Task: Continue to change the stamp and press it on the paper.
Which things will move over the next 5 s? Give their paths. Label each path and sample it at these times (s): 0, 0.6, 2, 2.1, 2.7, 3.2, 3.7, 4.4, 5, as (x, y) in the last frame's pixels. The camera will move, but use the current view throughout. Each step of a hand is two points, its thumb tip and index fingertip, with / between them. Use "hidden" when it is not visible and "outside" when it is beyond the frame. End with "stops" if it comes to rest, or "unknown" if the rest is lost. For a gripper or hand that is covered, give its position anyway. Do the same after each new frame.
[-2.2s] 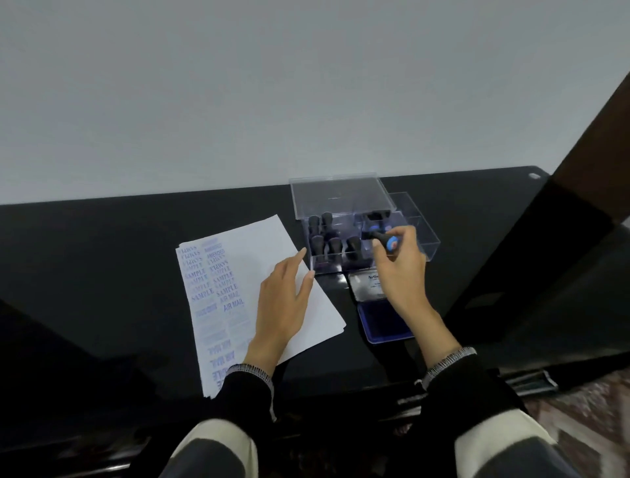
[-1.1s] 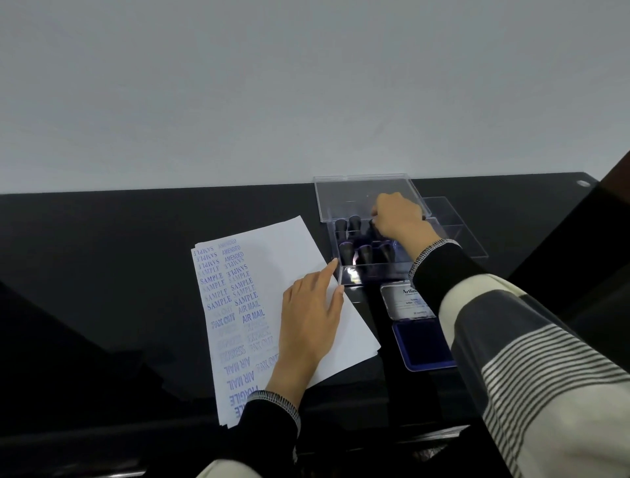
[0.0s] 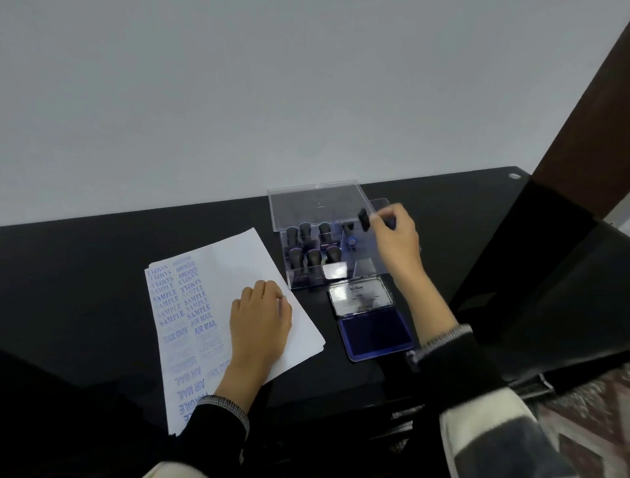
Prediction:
black rubber stamp with blue cap: (377, 221) (389, 302) (368, 309) (369, 308) (373, 306) (371, 298) (376, 311) (375, 308) (261, 325)
left hand: (282, 300)/(277, 298) (368, 363)/(344, 303) (364, 356)/(343, 303) (365, 357)/(343, 303) (365, 356)/(342, 303) (365, 355)/(343, 302) (365, 356)/(343, 302) (205, 327)/(216, 315) (192, 364)/(189, 332)
right hand: (375, 216)/(374, 220) (377, 291)/(393, 304) (375, 310)/(373, 308) (376, 309)/(374, 310) (375, 304)/(379, 307) (371, 295)/(377, 301) (375, 305)/(381, 315) (376, 303)/(384, 312) (255, 312)/(263, 316)

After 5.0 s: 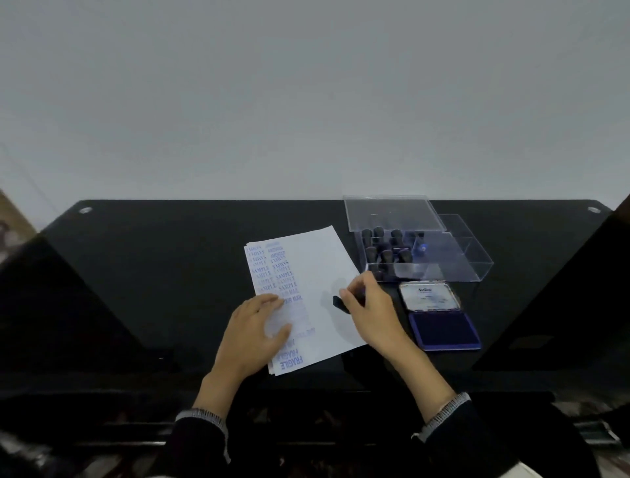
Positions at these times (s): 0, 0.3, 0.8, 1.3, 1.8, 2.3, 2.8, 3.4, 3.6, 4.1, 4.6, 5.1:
black rubber stamp with blue cap: (348, 301) (325, 311) (309, 328) (308, 329) (307, 331) (308, 330) (308, 329) (308, 329) (332, 310) (355, 320) (427, 309) (506, 328)
left hand: (289, 323)/(281, 300) (290, 325)/(282, 293) (288, 321)/(280, 295) (288, 323)/(280, 296) (287, 322)/(280, 296) (271, 309)/(262, 288) (272, 309)/(262, 289) (271, 309)/(263, 289) (269, 309)/(262, 289) (268, 307)/(263, 288) (284, 308)/(294, 303) (438, 341)/(416, 297)
right hand: (343, 290)/(350, 294) (314, 314)/(322, 302) (301, 332)/(308, 323) (300, 333)/(308, 323) (298, 335)/(305, 325) (298, 335)/(307, 325) (298, 333)/(307, 323) (296, 331)/(304, 323) (320, 308)/(329, 307) (346, 311)/(350, 317) (415, 303)/(424, 296) (510, 316)/(511, 319)

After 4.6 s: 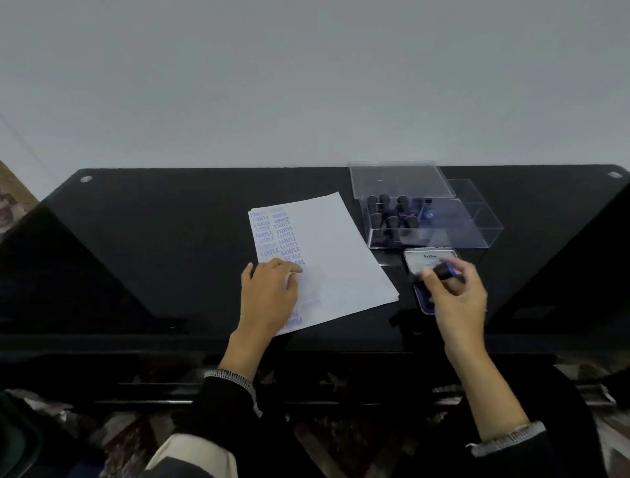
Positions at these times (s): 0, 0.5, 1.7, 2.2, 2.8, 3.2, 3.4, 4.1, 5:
black rubber stamp with blue cap: (436, 274) (518, 294) (467, 286) (469, 286) (470, 285) (456, 278) (382, 277) (322, 294) (319, 299)
left hand: (289, 274)/(300, 269) (446, 307)/(425, 264) (441, 309)/(424, 266) (439, 307)/(427, 264) (281, 284)/(284, 273) (276, 288)/(277, 271) (278, 289)/(276, 271) stops
right hand: (424, 268)/(433, 262) (523, 282)/(523, 285) (461, 290)/(464, 288) (465, 290)/(468, 286) (467, 291)/(467, 288) (453, 286)/(452, 277) (376, 277)/(378, 258) (319, 298)/(319, 284) (314, 303)/(315, 289)

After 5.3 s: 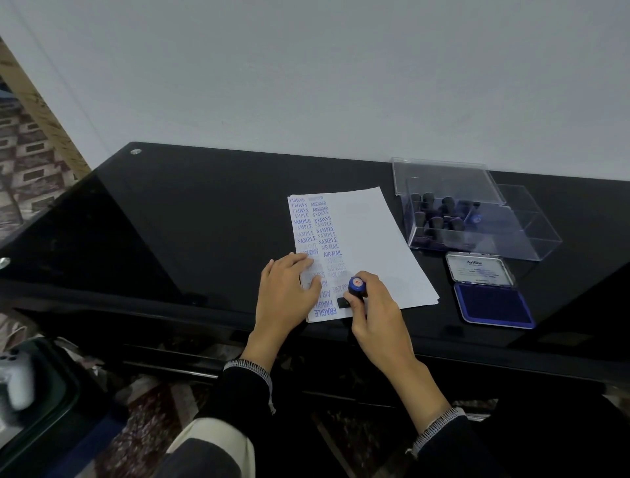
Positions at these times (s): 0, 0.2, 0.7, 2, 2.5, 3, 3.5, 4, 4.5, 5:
black rubber stamp with blue cap: (353, 292) (351, 292) (351, 290) (542, 301) (515, 314) (507, 296) (508, 302) (505, 289) (509, 294) (504, 288)
stack of white stamped paper: (354, 250) (354, 250) (354, 250) (354, 250) (354, 250) (354, 250) (354, 250) (354, 250) (356, 256) (352, 268)
left hand: (316, 274)/(310, 255) (316, 274)/(310, 255) (317, 275)/(310, 256) (464, 311)/(452, 275) (468, 313)/(456, 275) (469, 312)/(456, 275) (460, 295)/(454, 279) (314, 232)/(306, 222) (305, 227)/(305, 234) (293, 240)/(302, 245)
right hand: (349, 295)/(352, 280) (346, 296)/(350, 281) (346, 296)/(346, 282) (540, 293)/(558, 286) (511, 319)/(513, 305) (505, 310)/(507, 298) (507, 313)/(507, 302) (503, 308)/(506, 295) (509, 314)/(504, 300) (502, 312)/(501, 293)

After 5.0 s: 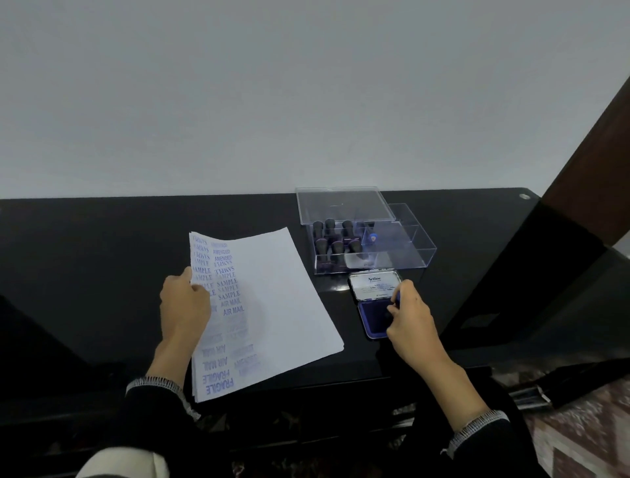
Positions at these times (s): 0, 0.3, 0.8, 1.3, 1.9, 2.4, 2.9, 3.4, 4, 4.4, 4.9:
black rubber stamp with blue cap: (397, 300) (402, 306) (390, 296) (383, 289) (281, 262) (246, 233) (244, 239) stops
stack of white stamped paper: (258, 307) (261, 318) (261, 317) (264, 314) (271, 327) (266, 319) stops
left hand: (192, 289)/(205, 293) (200, 292)/(208, 292) (201, 290)/(206, 294) (203, 290)/(207, 287) (206, 296)/(204, 274) (221, 262)/(220, 250) (225, 263)/(225, 243) (225, 262)/(226, 243) (193, 261)/(185, 254) (192, 260)/(189, 267) (192, 262)/(192, 271)
right hand: (399, 322)/(394, 305) (404, 325)/(396, 311) (387, 298)/(388, 299) (387, 306)/(383, 294) (277, 264)/(278, 250) (244, 234)/(244, 223) (244, 241)/(242, 226) (241, 241)/(241, 227) (239, 247)/(242, 238) stops

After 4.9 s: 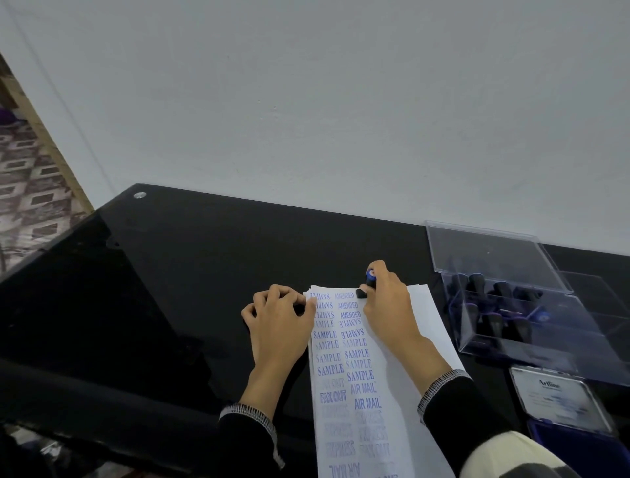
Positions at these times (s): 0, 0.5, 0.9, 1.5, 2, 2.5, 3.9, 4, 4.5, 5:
black rubber stamp with blue cap: (368, 282) (368, 282) (367, 281) (369, 283) (368, 283) (368, 286) (419, 298) (432, 310) (563, 388) (602, 451)
left hand: (312, 297)/(308, 307) (312, 296)/(309, 306) (312, 296)/(308, 307) (312, 296)/(309, 307) (312, 296)/(308, 306) (311, 297)/(308, 307) (316, 295)/(305, 298) (315, 298)/(302, 292) (402, 349)/(407, 338) (517, 440)/(514, 410)
right hand: (364, 290)/(368, 279) (362, 291)/(368, 279) (362, 288)/(366, 275) (365, 289)/(369, 276) (363, 291)/(367, 278) (363, 293)/(369, 279) (410, 296)/(411, 290) (422, 308)/(427, 300) (547, 381)/(547, 377) (594, 453)/(599, 452)

